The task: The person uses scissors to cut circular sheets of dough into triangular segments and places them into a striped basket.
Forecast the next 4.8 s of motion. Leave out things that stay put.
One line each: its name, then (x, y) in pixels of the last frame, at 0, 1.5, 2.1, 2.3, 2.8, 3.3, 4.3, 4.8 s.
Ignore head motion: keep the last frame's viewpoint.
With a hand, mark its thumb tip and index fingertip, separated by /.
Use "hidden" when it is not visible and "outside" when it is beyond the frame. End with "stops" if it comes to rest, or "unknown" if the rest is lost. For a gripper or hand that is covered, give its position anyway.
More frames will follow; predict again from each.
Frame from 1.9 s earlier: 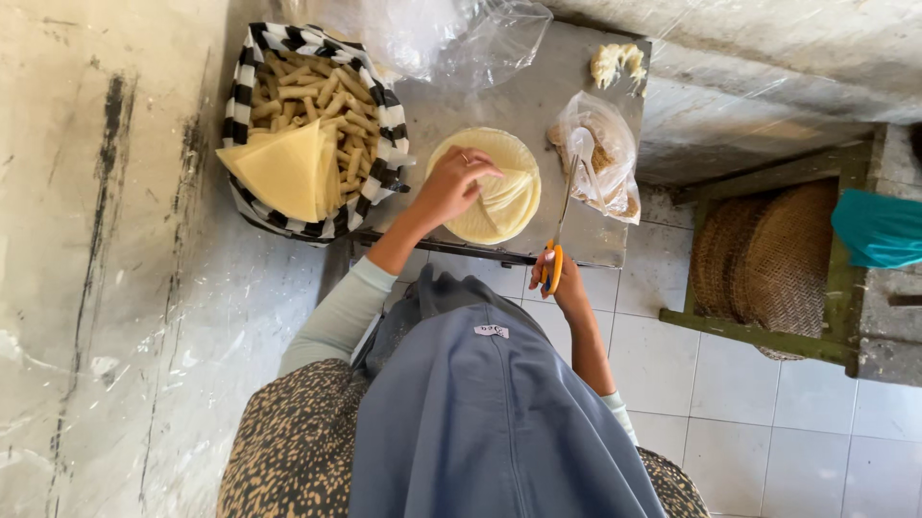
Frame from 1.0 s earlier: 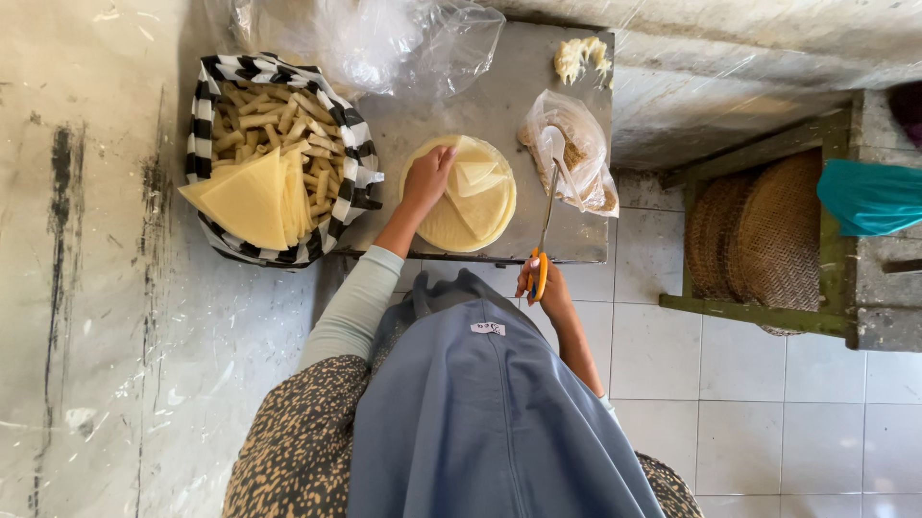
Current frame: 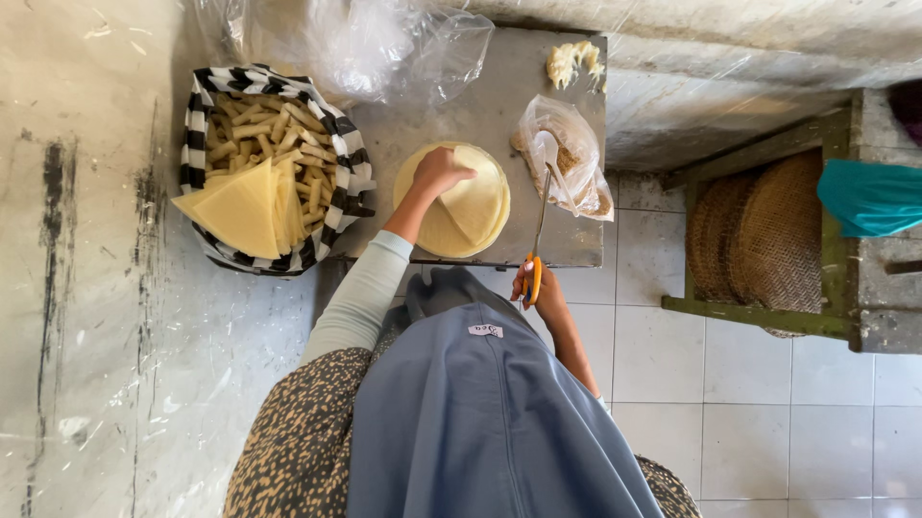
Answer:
orange-handled scissors: (536, 250) (470, 272) (469, 272) (470, 272) (476, 274) (473, 268) (469, 261) (469, 260)
wedge-shaped bunch of dough sheets: (474, 196) (441, 205) (437, 206) (441, 207) stops
left hand: (475, 175)/(461, 169) (448, 230)/(438, 223) (390, 198)/(420, 202) (421, 191)/(415, 209) (432, 203)/(432, 202) (432, 205)/(432, 201) (434, 206)/(413, 189) (434, 207)/(413, 188)
right hand: (530, 260)/(520, 278) (467, 277)/(469, 299) (466, 277)/(471, 301) (469, 278)/(473, 300) (474, 281)/(482, 300) (472, 275)/(480, 298) (469, 268)/(478, 287) (469, 266)/(480, 288)

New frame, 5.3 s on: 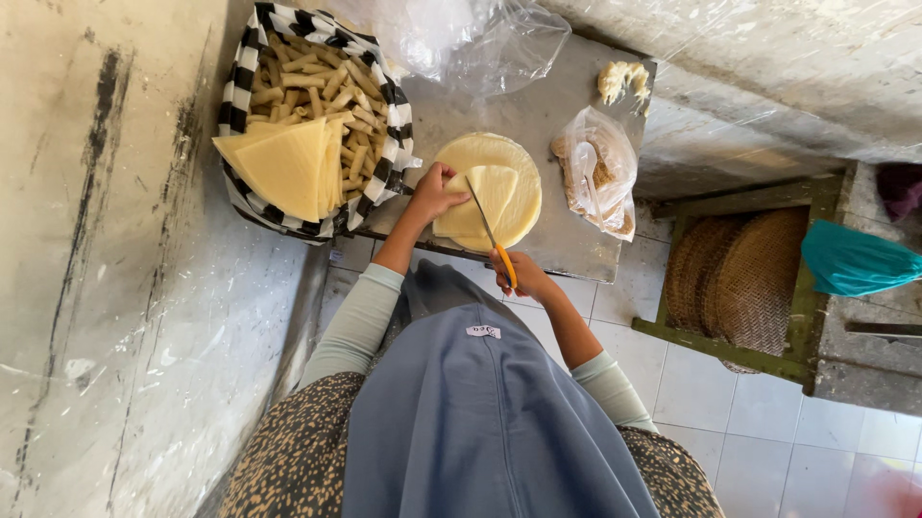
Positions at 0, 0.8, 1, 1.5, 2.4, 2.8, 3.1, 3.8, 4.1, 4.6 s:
orange-handled scissors: (494, 243) (501, 243) (524, 250) (578, 256) (566, 257) (543, 239) (513, 225) (496, 221) (497, 224) (538, 229)
wedge-shaped bunch of dough sheets: (475, 203) (475, 205) (482, 205) (487, 198) (503, 214) (268, 176) (256, 143) (300, 139) (304, 138) (268, 142)
left hand: (469, 196)/(452, 174) (462, 201)/(449, 180) (467, 206)/(462, 183) (501, 184)/(503, 167) (507, 210)/(497, 196) (262, 168)/(245, 164) (245, 144)/(208, 124) (306, 113)/(273, 76) (303, 106)/(272, 71) (433, 221)/(430, 215)
right hand: (491, 250)/(498, 274) (501, 256)/(505, 271) (523, 264)/(523, 280) (572, 269)/(563, 284) (571, 281)/(581, 275) (549, 264)/(561, 259) (516, 251)/(531, 246) (499, 246)/(511, 245) (497, 247)/(511, 247) (526, 244)/(527, 246)

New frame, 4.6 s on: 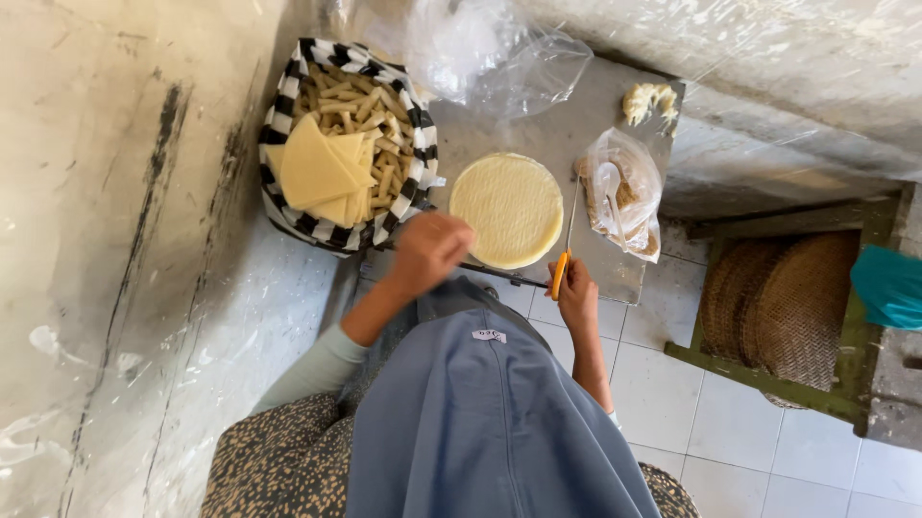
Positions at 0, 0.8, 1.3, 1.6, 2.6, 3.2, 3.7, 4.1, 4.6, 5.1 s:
orange-handled scissors: (566, 250) (570, 261) (533, 276) (533, 278) (573, 258) (571, 263) (578, 268) (578, 263) (574, 256) (579, 262)
stack of round dough sheets: (506, 210) (506, 210) (506, 210) (504, 211) (517, 197) (515, 198) (517, 206) (513, 207) (508, 192) (525, 143)
left hand: (465, 243)/(463, 237) (469, 259)/(486, 233) (472, 254)/(488, 235) (465, 241)/(489, 225) (519, 192)/(513, 180) (519, 193)/(531, 160) (520, 199)/(534, 170) (524, 196)/(535, 190) (502, 187)/(504, 174) (523, 139)/(516, 131)
right hand: (554, 265)/(554, 266) (562, 279)/(559, 279) (529, 289)/(533, 302) (528, 290)/(534, 301) (564, 271)/(564, 280) (562, 275)/(564, 286) (568, 282)/(571, 292) (568, 278)/(572, 288) (566, 274)/(565, 279) (623, 301)/(543, 298)

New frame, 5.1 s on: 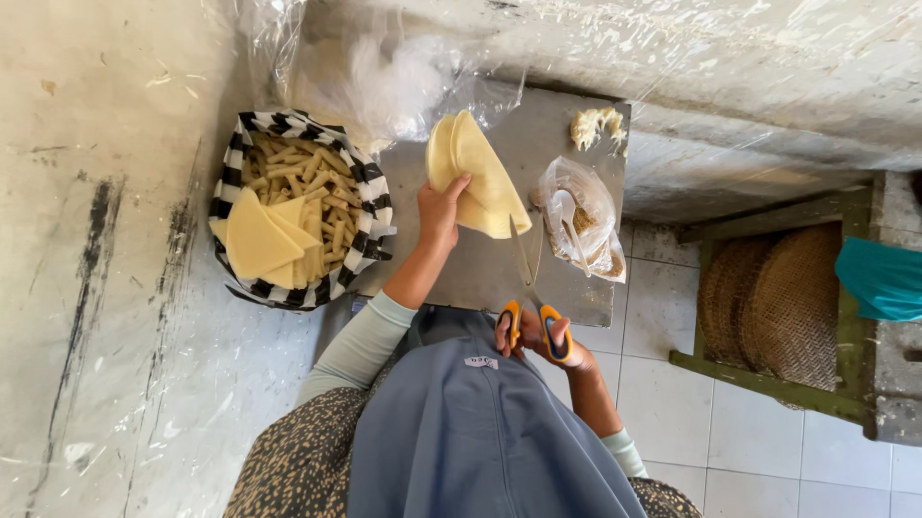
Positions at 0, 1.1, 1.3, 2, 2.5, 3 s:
orange-handled scissors: (530, 292) (528, 327) (508, 326) (487, 327) (468, 322) (462, 334)
stack of round dough sheets: (473, 177) (446, 163) (414, 165) (414, 186) (387, 209) (396, 214)
left hand: (467, 176)/(461, 168) (432, 182)/(444, 167) (402, 181)/(414, 188) (406, 187)/(424, 195) (368, 189)/(382, 203) (386, 192)/(395, 203)
right hand: (573, 328)/(503, 330) (562, 392)/(510, 337) (540, 392)/(506, 342) (508, 390)/(474, 337) (466, 369)/(476, 347) (475, 394)/(447, 332)

